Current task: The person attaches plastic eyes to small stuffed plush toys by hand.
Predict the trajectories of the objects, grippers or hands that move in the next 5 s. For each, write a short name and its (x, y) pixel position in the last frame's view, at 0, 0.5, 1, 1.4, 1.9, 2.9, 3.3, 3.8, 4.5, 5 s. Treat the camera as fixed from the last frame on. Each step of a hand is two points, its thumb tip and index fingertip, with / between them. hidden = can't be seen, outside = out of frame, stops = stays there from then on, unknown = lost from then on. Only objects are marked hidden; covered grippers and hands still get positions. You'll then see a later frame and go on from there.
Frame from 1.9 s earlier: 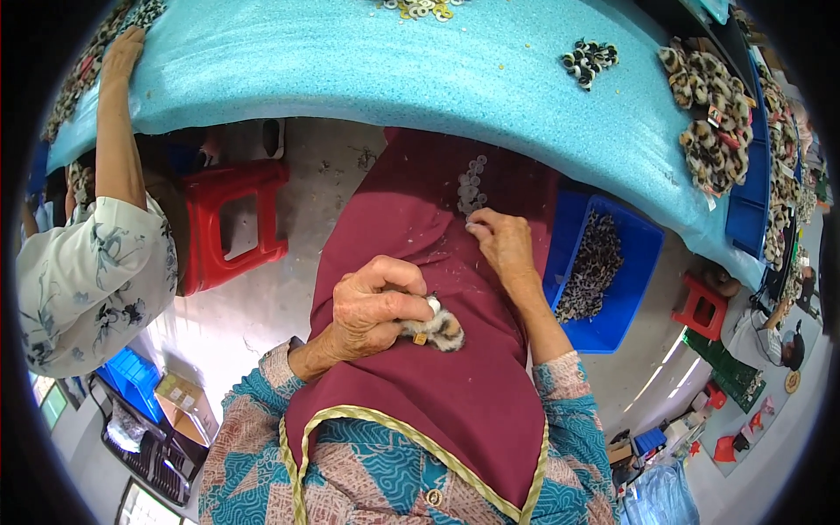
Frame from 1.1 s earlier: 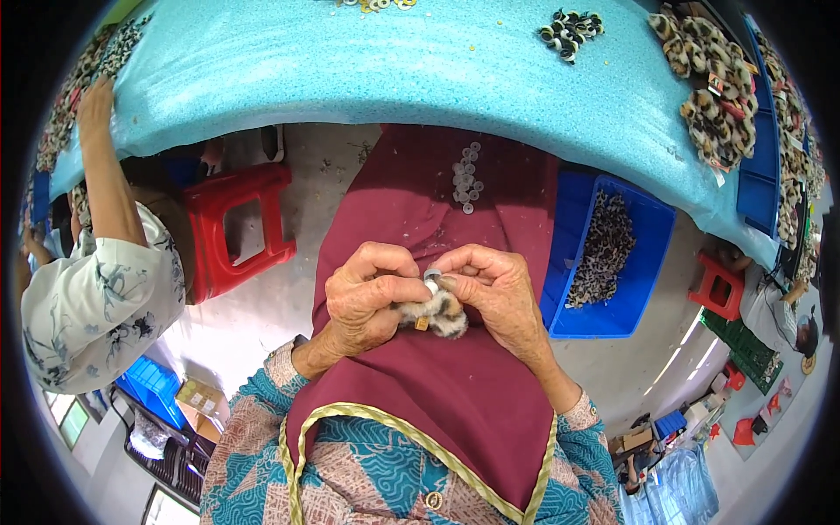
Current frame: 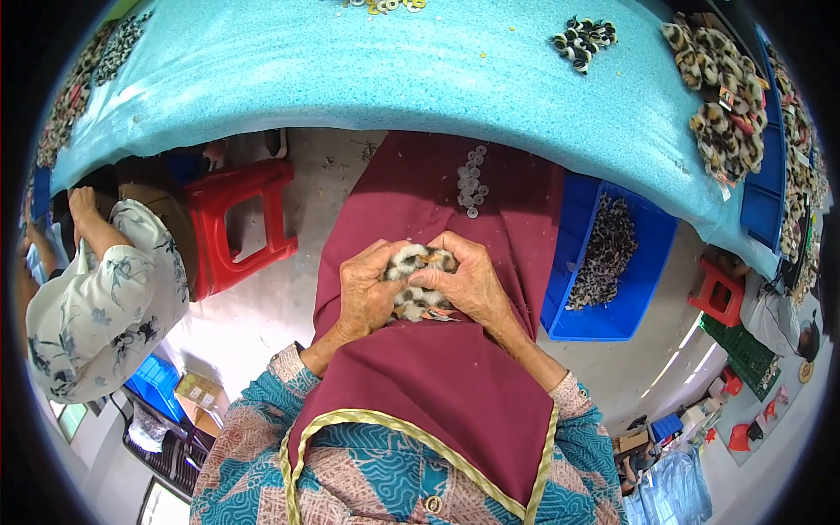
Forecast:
leopard-print plush toy: (420, 281) (421, 276) (420, 272) (425, 282) (433, 278) (418, 261) (419, 255) (417, 256) (421, 256) (420, 262)
black plastic toy eye: hidden hidden hidden hidden hidden (578, 70) (587, 82) (617, 101) (448, 260) (446, 261)
left hand: (414, 270)/(414, 247) (417, 266)/(415, 247) (416, 261)/(423, 232) (423, 285)/(436, 253) (430, 282)/(447, 249) (419, 255)/(432, 230) (419, 250)/(430, 225) (419, 247)/(428, 225) (423, 246)/(434, 230) (432, 264)/(433, 238)
right hand: (411, 276)/(428, 264) (422, 263)/(425, 256) (443, 254)/(440, 231) (445, 262)/(441, 237) (457, 248)/(450, 226) (568, 77)/(590, 76) (586, 91)/(594, 76) (610, 111)/(612, 90) (452, 269)/(451, 250) (453, 268)/(452, 250)

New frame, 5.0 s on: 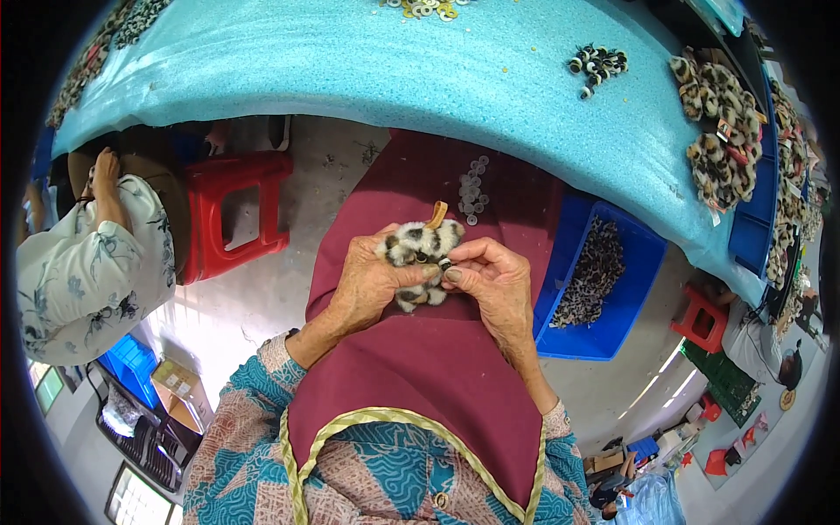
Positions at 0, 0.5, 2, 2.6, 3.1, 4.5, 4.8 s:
leopard-print plush toy: (420, 262) (424, 265) (424, 331) (429, 325) (423, 337) (417, 317) (420, 312)
black plastic toy eye: (445, 264) (448, 264) (432, 339) (427, 343) (424, 347) (429, 304) (426, 296)
clear plastic washer: hidden hidden hidden hidden hidden (440, 264) (430, 285)
left hand: (431, 265)/(434, 240) (433, 257)/(442, 238) (406, 354)/(420, 341) (404, 354)/(418, 363) (404, 362)/(412, 360) (432, 331)/(421, 318) (425, 312)/(419, 308)
right hand: (451, 271)/(452, 254) (452, 273)/(455, 256) (451, 371)/(450, 368) (471, 365)/(471, 361) (452, 366)/(453, 371) (446, 260)/(449, 238) (442, 287)/(443, 258)

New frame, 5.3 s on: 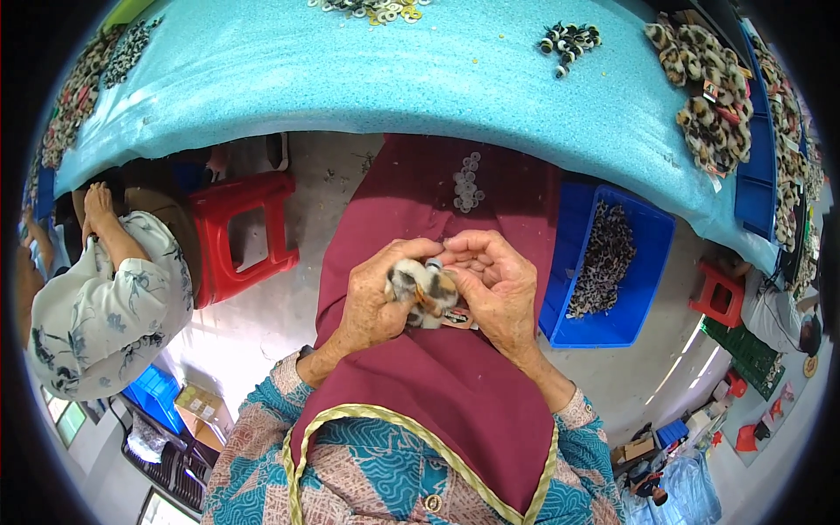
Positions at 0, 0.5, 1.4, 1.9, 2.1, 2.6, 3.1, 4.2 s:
leopard-print plush toy: (423, 291) (415, 286) (422, 280) (419, 287) (422, 288) (427, 297) (438, 312) (442, 297)
black plastic toy eye: hidden hidden (434, 268) hidden hidden hidden hidden (469, 309)
left hand: (417, 284)/(431, 245) (417, 284)/(423, 258) (413, 278)/(422, 256) (424, 300)/(429, 271) (425, 300)/(427, 272) (428, 301)/(406, 294) (427, 330)/(424, 309) (425, 280)/(449, 267)
right hand: (448, 268)/(452, 241) (425, 292)/(443, 271) (452, 260)/(461, 259) (451, 266)/(457, 265) (454, 268)/(461, 266) (444, 302)/(441, 276) (465, 311)/(464, 314) (462, 285)/(461, 279)

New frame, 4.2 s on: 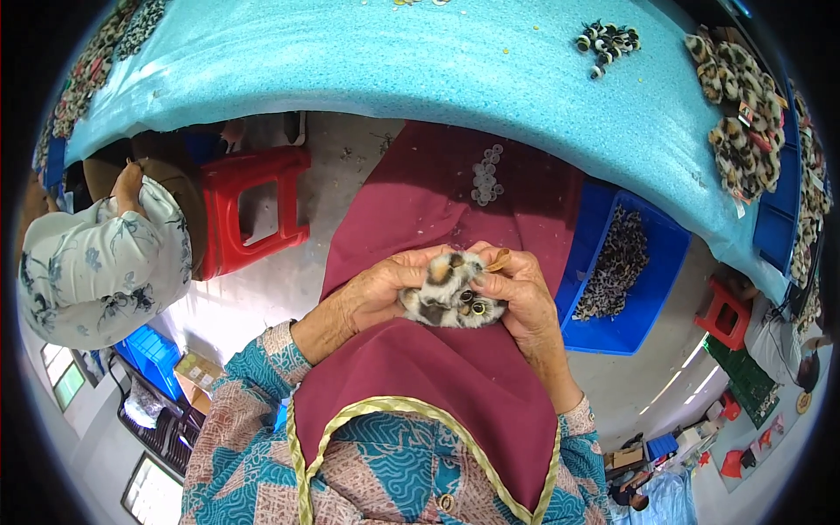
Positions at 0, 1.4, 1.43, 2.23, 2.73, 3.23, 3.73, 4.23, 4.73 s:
leopard-print plush toy: (451, 291) (449, 273) (451, 273) (428, 253) (431, 254) (433, 259) (444, 257) (444, 263) (446, 263)
black plastic toy eye: (478, 307) (479, 290) (481, 289) (451, 253) (461, 257) (455, 262) (474, 259) hidden hidden
black plastic toy eye: (596, 72) (596, 72) (596, 72) (605, 72) (634, 101) (592, 200) (499, 263) (459, 273) (462, 266)
left hand: (436, 273)/(462, 261) (431, 246)/(461, 258) (434, 246)/(463, 260) (407, 232)/(437, 231) (411, 234)/(440, 234) (417, 236)/(442, 238) (431, 233)/(456, 235) (442, 247)/(458, 245) (449, 253)/(456, 247)
right hand: (473, 281)/(472, 274) (475, 256)/(461, 259) (477, 256)/(463, 258) (598, 91)/(605, 72) (613, 108)/(615, 83) (592, 209)/(590, 183) (504, 265)/(505, 249) (467, 279)/(466, 262) (470, 270)/(468, 258)

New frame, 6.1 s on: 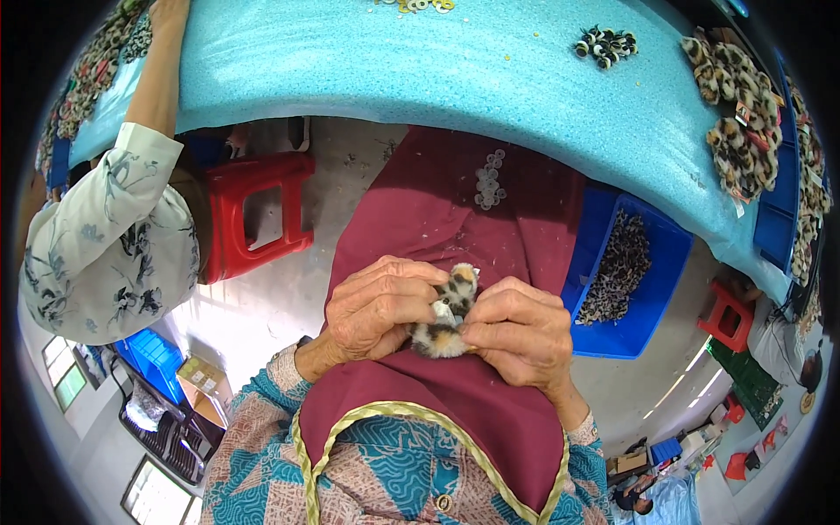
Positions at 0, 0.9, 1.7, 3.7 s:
leopard-print plush toy: (445, 312) (447, 319) (444, 312) (436, 231)
left hand: (426, 312)/(434, 308) (436, 312)/(435, 301) (421, 302)/(429, 299) (430, 230)/(428, 214)
right hand: (466, 347)/(469, 335) (508, 150)/(502, 137) (447, 285)/(442, 261) (437, 235)/(444, 225)

